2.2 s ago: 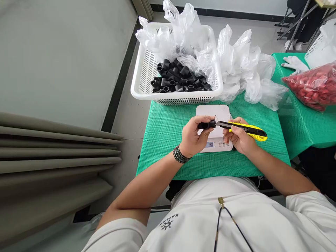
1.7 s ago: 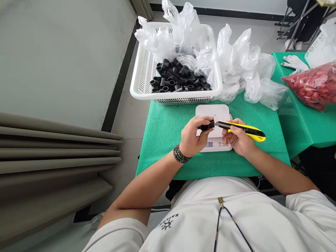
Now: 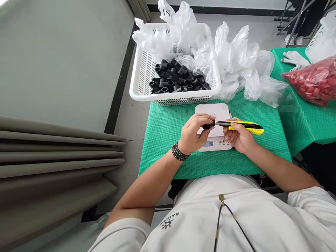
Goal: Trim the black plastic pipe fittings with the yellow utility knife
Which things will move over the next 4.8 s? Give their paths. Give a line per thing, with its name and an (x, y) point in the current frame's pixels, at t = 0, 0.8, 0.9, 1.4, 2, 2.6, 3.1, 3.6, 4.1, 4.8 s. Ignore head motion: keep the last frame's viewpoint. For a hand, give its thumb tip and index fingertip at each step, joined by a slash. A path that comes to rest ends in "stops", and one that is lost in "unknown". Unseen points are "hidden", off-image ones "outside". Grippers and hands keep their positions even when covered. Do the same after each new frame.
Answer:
black plastic tee pipe fitting: (208, 125) (206, 130) (207, 130) (209, 132) (208, 132) (209, 132) (209, 132) (208, 131) (204, 126) (205, 127)
yellow and black utility knife: (240, 126) (247, 123) (246, 123) (246, 123) (247, 123) (246, 123) (247, 123) (248, 123) (242, 128) (240, 129)
left hand: (213, 126)/(212, 124) (214, 129)/(217, 123) (215, 129)/(217, 123) (215, 131)/(219, 126) (215, 130)/(219, 126) (215, 132)/(220, 126) (214, 132)/(220, 124) (215, 130)/(218, 122) (212, 125)/(213, 118) (213, 126)/(213, 119)
right hand: (229, 124)/(228, 123) (234, 120)/(234, 119) (234, 121)/(233, 119) (234, 121)/(233, 120) (234, 121)/(233, 120) (235, 121)/(233, 120) (234, 121)/(232, 120) (234, 119)/(236, 118) (224, 124)/(229, 123) (223, 125)/(228, 123)

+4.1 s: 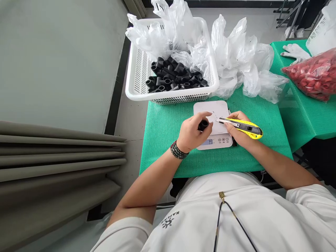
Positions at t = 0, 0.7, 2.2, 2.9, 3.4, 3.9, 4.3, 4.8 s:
left hand: (211, 123)/(211, 116) (212, 124)/(212, 117) (212, 124)/(213, 118) (213, 122)/(209, 110) (214, 123)/(209, 111) (213, 122)/(209, 112) (213, 122)/(210, 113) (219, 129)/(210, 117)
right hand: (223, 122)/(228, 121) (222, 123)/(227, 120) (222, 122)/(227, 120) (232, 122)/(234, 118) (229, 124)/(231, 120) (229, 125)/(231, 121) (226, 127)/(229, 123) (228, 123)/(230, 121)

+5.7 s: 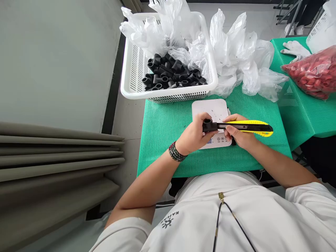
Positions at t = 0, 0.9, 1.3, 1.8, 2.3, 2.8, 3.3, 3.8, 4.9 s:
yellow and black utility knife: (245, 127) (246, 128) (250, 125) (248, 124) (249, 130) (252, 121) (252, 127) (249, 128) (245, 125)
left hand: (216, 131)/(211, 118) (217, 128)/(216, 126) (222, 146)/(219, 120) (219, 135)/(220, 122) (204, 117)/(210, 115) (216, 127)/(203, 120) (218, 129)/(213, 122) (218, 133)/(217, 123) (216, 132)/(217, 126)
right hand: (225, 126)/(224, 123) (226, 126)/(225, 124) (230, 123)/(229, 121) (230, 122)/(228, 121) (231, 125)/(229, 123) (238, 117)/(234, 116) (233, 123)/(232, 120) (230, 124)/(229, 122) (231, 124)/(229, 122)

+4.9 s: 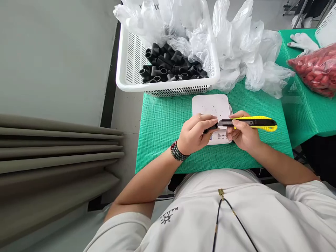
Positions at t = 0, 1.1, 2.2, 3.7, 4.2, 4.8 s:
black plastic tee pipe fitting: (211, 127) (203, 125) (209, 123) (212, 126) (210, 128) (208, 125)
yellow and black utility knife: (248, 122) (253, 115) (248, 126) (249, 122) (250, 125) (248, 128)
left hand: (217, 129)/(218, 122) (202, 114)/(208, 121) (213, 121)/(215, 116) (223, 133)/(219, 118) (221, 146)/(218, 124) (212, 122)/(217, 109)
right hand: (233, 121)/(231, 118) (242, 111)/(237, 112) (228, 124)/(228, 121) (230, 120)/(229, 117) (230, 123)/(229, 121) (227, 127)/(226, 123)

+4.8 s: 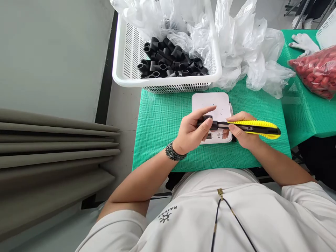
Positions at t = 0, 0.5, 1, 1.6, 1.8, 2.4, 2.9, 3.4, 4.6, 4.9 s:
black plastic tee pipe fitting: (209, 123) (210, 120) (215, 125) (214, 121) (217, 122) (215, 120) (212, 119) (214, 122) (210, 115) (212, 114)
yellow and black utility knife: (249, 128) (258, 124) (254, 122) (254, 127) (255, 123) (252, 124) (250, 128) (254, 125) (246, 117) (246, 114)
left hand: (213, 121)/(218, 108) (218, 123)/(214, 116) (214, 123)/(223, 115) (220, 131)/(223, 106) (224, 136)/(223, 105) (208, 121)/(221, 112) (219, 125)/(217, 111) (212, 120)/(221, 107) (216, 124)/(214, 102) (204, 113)/(216, 104)
right hand: (228, 126)/(227, 122) (240, 118)/(239, 115) (235, 118)/(233, 117) (233, 122)/(233, 119) (236, 118)/(233, 117) (232, 120)/(231, 118) (229, 124)/(229, 121) (232, 122)/(232, 118) (227, 119)/(233, 114) (229, 116)/(234, 113)

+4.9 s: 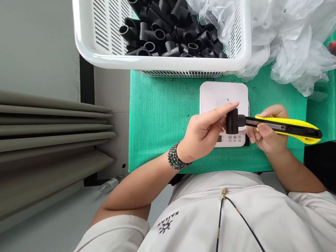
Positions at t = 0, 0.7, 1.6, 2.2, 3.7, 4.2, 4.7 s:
black plastic tee pipe fitting: (234, 121) (232, 123) (234, 122) (232, 122) (228, 136) (233, 131) (226, 124)
yellow and black utility knife: (284, 128) (282, 132) (284, 130) (285, 129) (280, 154) (286, 142) (292, 128)
left hand: (225, 119)/(241, 107) (239, 132)/(239, 115) (238, 134)/(240, 107) (235, 129)/(242, 116) (238, 134)/(243, 112) (241, 140)/(241, 123) (240, 133)/(236, 116)
right hand: (258, 127)/(262, 121) (259, 133)/(261, 121) (269, 127)/(265, 118) (264, 125)/(262, 117) (250, 149)/(252, 138) (256, 134)/(252, 128) (271, 122)/(259, 124)

